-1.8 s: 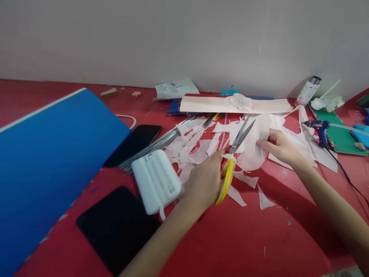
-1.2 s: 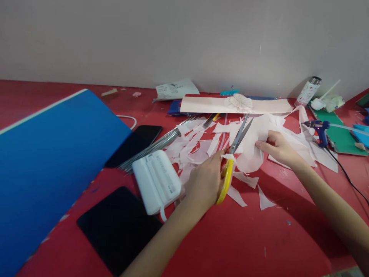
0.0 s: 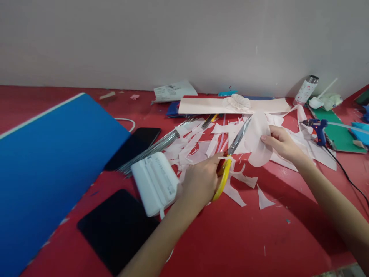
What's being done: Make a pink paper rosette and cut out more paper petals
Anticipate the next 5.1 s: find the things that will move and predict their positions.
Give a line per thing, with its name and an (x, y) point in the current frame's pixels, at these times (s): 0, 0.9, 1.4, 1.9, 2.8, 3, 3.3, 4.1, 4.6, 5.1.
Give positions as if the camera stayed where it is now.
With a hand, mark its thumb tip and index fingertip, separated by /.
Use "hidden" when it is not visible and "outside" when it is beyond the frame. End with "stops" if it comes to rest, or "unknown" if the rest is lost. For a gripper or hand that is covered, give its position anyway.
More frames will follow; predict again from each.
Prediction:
pink paper petal cutout: (258, 139) (259, 141) (261, 141) (262, 144) (261, 146) (261, 145) (262, 146) (259, 149) stops
left hand: (222, 167)/(223, 162) (222, 167)/(226, 160) (225, 166)/(226, 161) (224, 164)/(227, 153) (225, 164)/(228, 155) (226, 164)/(227, 157) (224, 164)/(227, 154) (223, 164)/(227, 155) (225, 163)/(228, 156) (221, 166)/(224, 162)
right hand: (261, 138)/(266, 143) (262, 141)/(271, 144) (264, 140)/(272, 144) (264, 143)/(273, 146) (262, 145)/(272, 147) (263, 145)/(273, 147) (263, 145)/(273, 147) (260, 149)/(273, 148) stops

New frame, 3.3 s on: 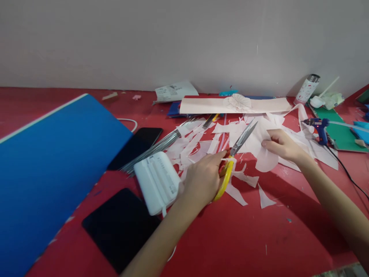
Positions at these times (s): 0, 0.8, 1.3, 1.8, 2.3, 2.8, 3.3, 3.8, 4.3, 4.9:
scissors with yellow and red handles: (232, 155) (232, 154) (232, 154) (229, 152) (226, 152) (228, 152) (228, 150) (223, 151) (219, 152) (217, 152)
pink paper petal cutout: (263, 145) (260, 148) (259, 148) (259, 148) (254, 142) (254, 137) (266, 121) (262, 123) (249, 140) (241, 154)
left hand: (225, 163)/(228, 154) (225, 163)/(228, 154) (227, 163)/(229, 155) (223, 165)/(225, 161) (221, 166)/(222, 160) (220, 165)/(224, 156) (223, 163)/(224, 161) (223, 158)/(213, 160) (227, 157)/(225, 161) (235, 165)/(229, 172)
right hand: (264, 144)/(274, 146) (261, 148)/(275, 147) (262, 147)/(275, 146) (262, 147)/(274, 147) (259, 144)/(271, 147) (261, 132)/(270, 141) (271, 121)/(268, 120) (270, 122)/(271, 123) (257, 135)/(261, 140) (247, 147)/(251, 152)

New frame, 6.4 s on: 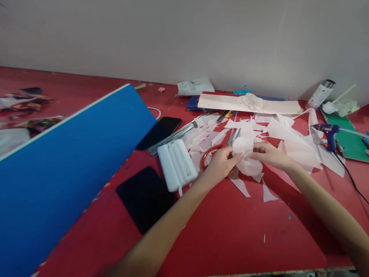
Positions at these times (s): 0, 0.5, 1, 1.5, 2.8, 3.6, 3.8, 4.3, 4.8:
scissors with yellow and red handles: (227, 146) (229, 146) (228, 146) (235, 150) (240, 155) (241, 155) stops
pink paper petal cutout: (246, 155) (254, 150) (268, 144) (259, 141) (257, 142) stops
left hand: (245, 154)/(241, 157) (233, 154)/(229, 153) (227, 156)/(218, 154) (232, 157)/(227, 148) (235, 163)/(233, 154) (231, 164)/(233, 156) stops
right hand: (247, 157)/(246, 158) (258, 144)/(264, 149) (273, 139)/(276, 144) (280, 132)/(277, 136) (273, 139)/(268, 145) (275, 138)/(270, 143) (274, 138)/(270, 143) (273, 139)/(271, 143) (271, 139)/(270, 144)

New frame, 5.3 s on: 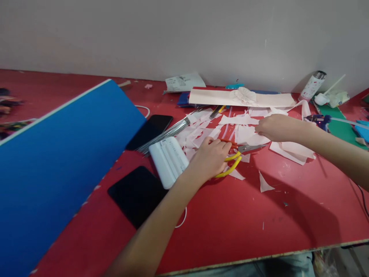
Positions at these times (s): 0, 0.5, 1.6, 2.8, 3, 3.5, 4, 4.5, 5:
scissors with yellow and red handles: (238, 150) (238, 150) (238, 151) (240, 151) (241, 151) (242, 152) (242, 151) (233, 148) (218, 153)
pink paper petal cutout: (251, 135) (251, 135) (249, 137) (249, 137) (249, 137) (248, 137) (249, 136) (257, 126) (244, 141)
left hand: (225, 159)/(229, 151) (227, 158)/(229, 152) (225, 158)/(230, 151) (228, 159)/(230, 152) (228, 159)/(230, 153) (230, 160)/(232, 153) (224, 158)/(229, 153) (231, 150)/(224, 151) (241, 147)/(234, 157)
right hand: (265, 131)/(264, 136) (265, 132)/(264, 137) (261, 133)/(262, 139) (262, 133)/(263, 139) (260, 133)/(262, 140) (258, 133)/(260, 140) (257, 131)/(262, 137) (257, 117)/(265, 123) (244, 134)/(250, 138)

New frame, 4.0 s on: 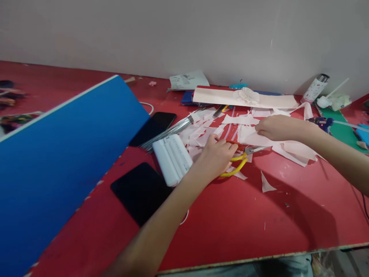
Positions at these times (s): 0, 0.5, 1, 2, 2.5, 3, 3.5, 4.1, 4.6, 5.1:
scissors with yellow and red handles: (245, 151) (237, 147) (222, 152) (235, 148) (229, 134) (238, 139) stops
pink paper petal cutout: (253, 136) (261, 126) (248, 140) (254, 132) (277, 111) (274, 113) (274, 113) (274, 114) (275, 113) (269, 118)
left hand: (227, 157)/(232, 152) (234, 149)/(227, 150) (245, 147)/(238, 156) (232, 151)/(225, 147) (225, 148)/(224, 140) (230, 150)/(232, 136) (233, 150)/(233, 138) (235, 149)/(233, 138) (238, 147)/(234, 140) (230, 149)/(232, 136)
right hand: (261, 131)/(266, 137) (261, 118)/(269, 124) (249, 134)/(253, 138) (255, 134)/(257, 142) (275, 115)/(273, 121) (272, 117)/(269, 121) (272, 117)/(270, 122) (272, 116)/(271, 123) (273, 116)/(272, 123) (268, 120)/(266, 129)

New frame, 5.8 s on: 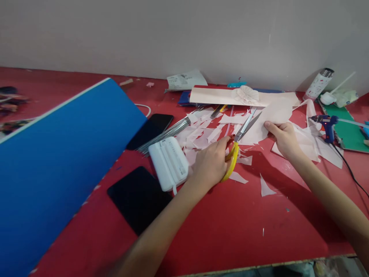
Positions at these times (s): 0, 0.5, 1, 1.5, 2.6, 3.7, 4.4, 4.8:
scissors with yellow and red handles: (235, 142) (234, 142) (236, 142) (235, 142) (234, 142) (219, 141) stops
pink paper petal cutout: (266, 120) (266, 120) (266, 120) (266, 120) (265, 121) (247, 153) stops
left hand: (228, 154)/(230, 139) (228, 153)/(229, 138) (230, 152)/(230, 138) (229, 153)/(229, 138) (229, 151)/(229, 141) (237, 147)/(235, 152) (240, 150)/(235, 160) (241, 151)/(235, 156)
right hand: (265, 123)/(264, 134) (265, 123)/(265, 135) (265, 123)/(265, 134) (264, 124)/(264, 135) (263, 124)/(264, 136) (245, 154)/(246, 158) (247, 145)/(249, 150) (247, 148)/(249, 152)

